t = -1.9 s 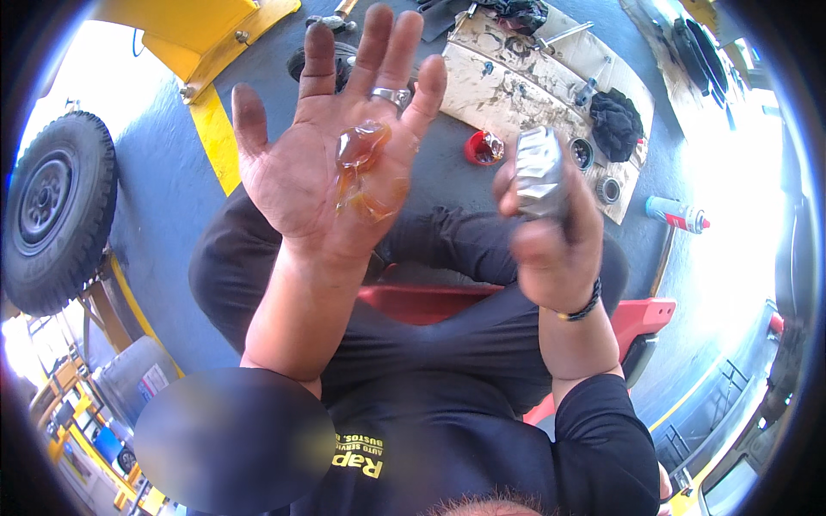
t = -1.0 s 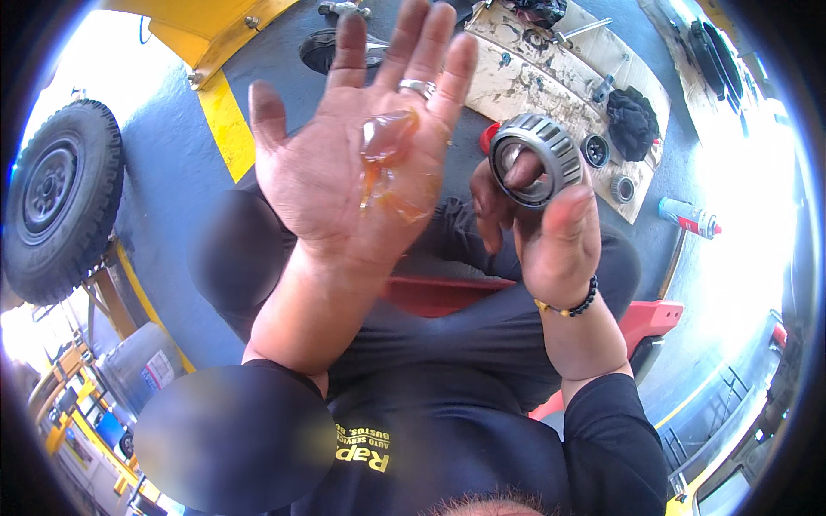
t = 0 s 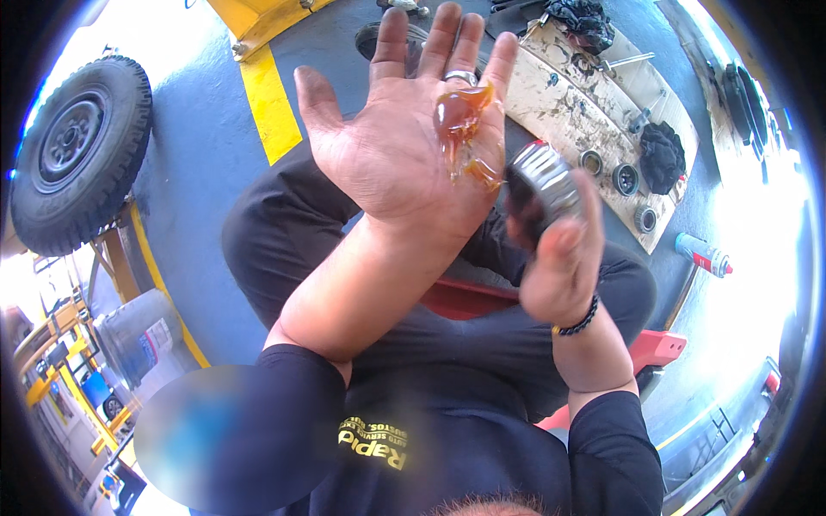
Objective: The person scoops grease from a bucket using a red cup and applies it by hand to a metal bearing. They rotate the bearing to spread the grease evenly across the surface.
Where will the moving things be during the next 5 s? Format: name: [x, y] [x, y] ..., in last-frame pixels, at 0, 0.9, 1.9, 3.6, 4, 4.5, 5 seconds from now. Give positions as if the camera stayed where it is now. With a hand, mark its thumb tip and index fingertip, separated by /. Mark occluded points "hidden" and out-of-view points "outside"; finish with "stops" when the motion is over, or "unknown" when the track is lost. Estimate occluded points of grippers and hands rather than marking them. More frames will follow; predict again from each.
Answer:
silver tapered roller bearing: [542, 188] [521, 201] [551, 145] [580, 161] [551, 146] [550, 196] [525, 205]
left hand: [313, 70]/[419, 19] [295, 77]/[399, 8] [279, 109]/[394, 26] [288, 108]/[404, 18] [309, 89]/[414, 25] [320, 88]/[434, 32] [336, 88]/[448, 35]
right hand: [562, 225]/[536, 168] [524, 231]/[510, 199] [589, 130]/[527, 134] [646, 166]/[586, 138] [573, 162]/[546, 187] [567, 191]/[561, 203] [519, 213]/[542, 220]

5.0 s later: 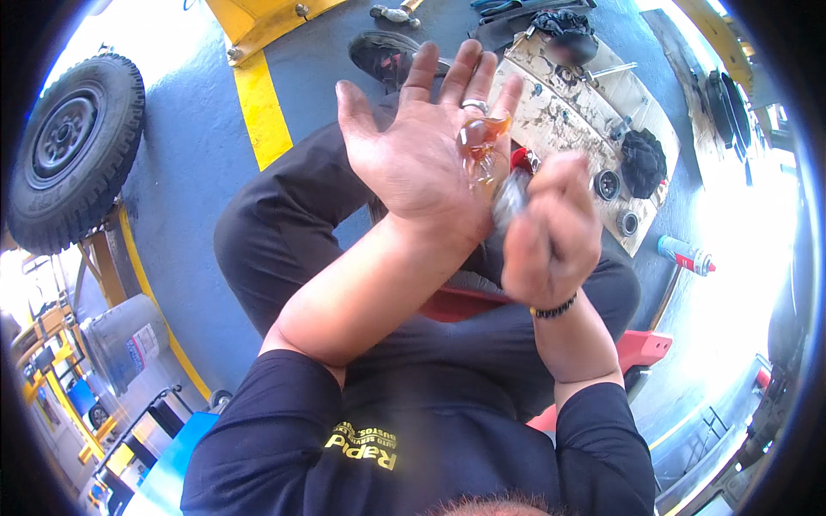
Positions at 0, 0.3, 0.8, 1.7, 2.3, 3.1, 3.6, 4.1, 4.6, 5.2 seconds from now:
silver tapered roller bearing: [512, 201] [513, 198] [556, 167] [544, 158] [531, 165] [546, 169] [540, 193] [529, 247] [523, 233] [515, 225]
left hand: [339, 91]/[444, 46] [332, 93]/[447, 39] [341, 90]/[453, 41] [350, 86]/[458, 47] [343, 89]/[445, 48] [343, 86]/[444, 49] [379, 88]/[492, 56] [361, 68]/[471, 42] [348, 80]/[450, 46] [342, 86]/[443, 42]
right hand: [507, 208]/[528, 216] [537, 185]/[538, 211] [551, 171]/[549, 182] [549, 162]/[537, 189] [536, 171]/[538, 190] [561, 179]/[538, 204] [527, 206]/[548, 205] [550, 254]/[555, 249] [568, 221]/[548, 220] [545, 204]/[539, 211]

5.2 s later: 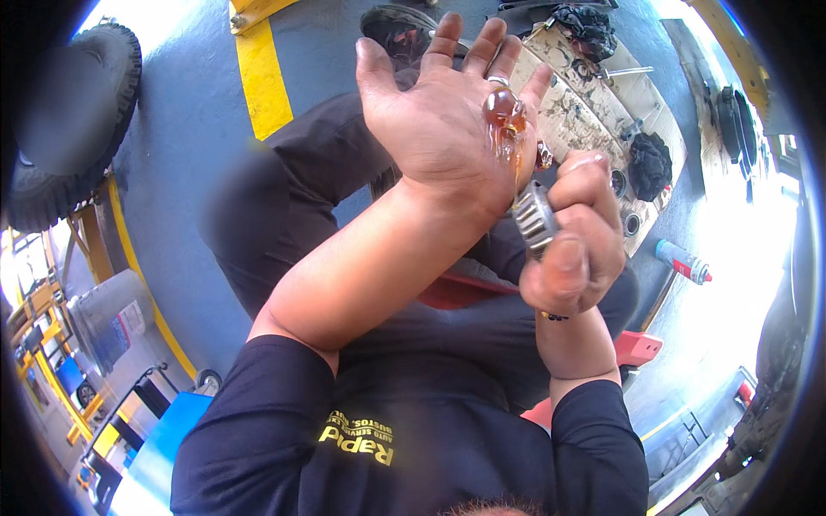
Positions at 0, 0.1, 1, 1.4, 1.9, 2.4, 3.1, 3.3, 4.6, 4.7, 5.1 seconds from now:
silver tapered roller bearing: [536, 217] [585, 165] [585, 162] [557, 213] [572, 190] [579, 198] [569, 173] [598, 175] [547, 242] [588, 206] [554, 203]
left hand: [357, 52]/[469, 18] [360, 49]/[478, 20] [355, 61]/[482, 18] [329, 92]/[480, 13] [339, 97]/[490, 15] [366, 64]/[495, 31] [366, 58]/[500, 26] [366, 61]/[502, 26] stops
right hand: [572, 198]/[560, 204] [579, 177]/[566, 188] [573, 198]/[572, 201] [576, 222]/[571, 214] [581, 224]/[578, 217] [570, 225]/[578, 228] [574, 189]/[577, 206] [565, 213]/[574, 218] [553, 246]/[574, 234] [573, 232]/[587, 228] [548, 229]/[570, 231]

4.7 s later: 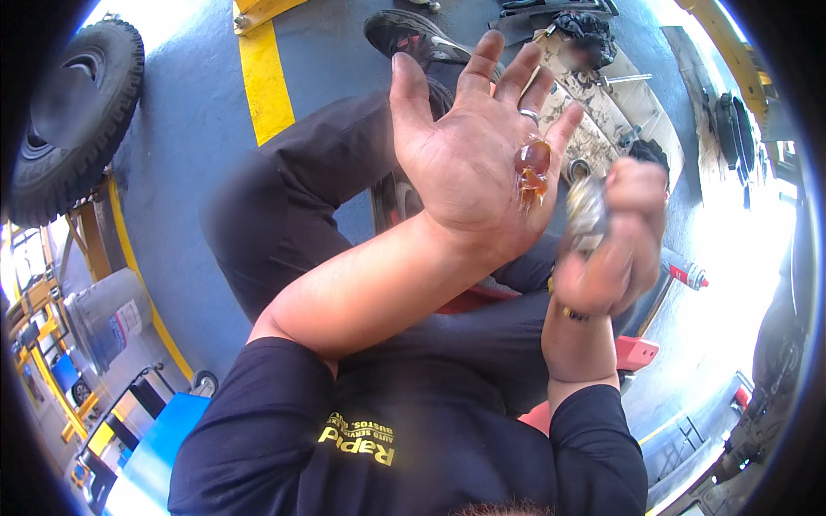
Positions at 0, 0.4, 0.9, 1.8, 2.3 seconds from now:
silver tapered roller bearing: [586, 214] [552, 211] [592, 189] [594, 189] [542, 242]
left hand: [371, 70]/[506, 38] [369, 72]/[510, 36] [362, 81]/[519, 19] [379, 60]/[514, 23] [388, 61]/[521, 31]
right hand: [570, 240]/[584, 235] [546, 237]/[567, 238] [547, 230]/[573, 227] [540, 255]/[566, 245] [546, 240]/[569, 238]

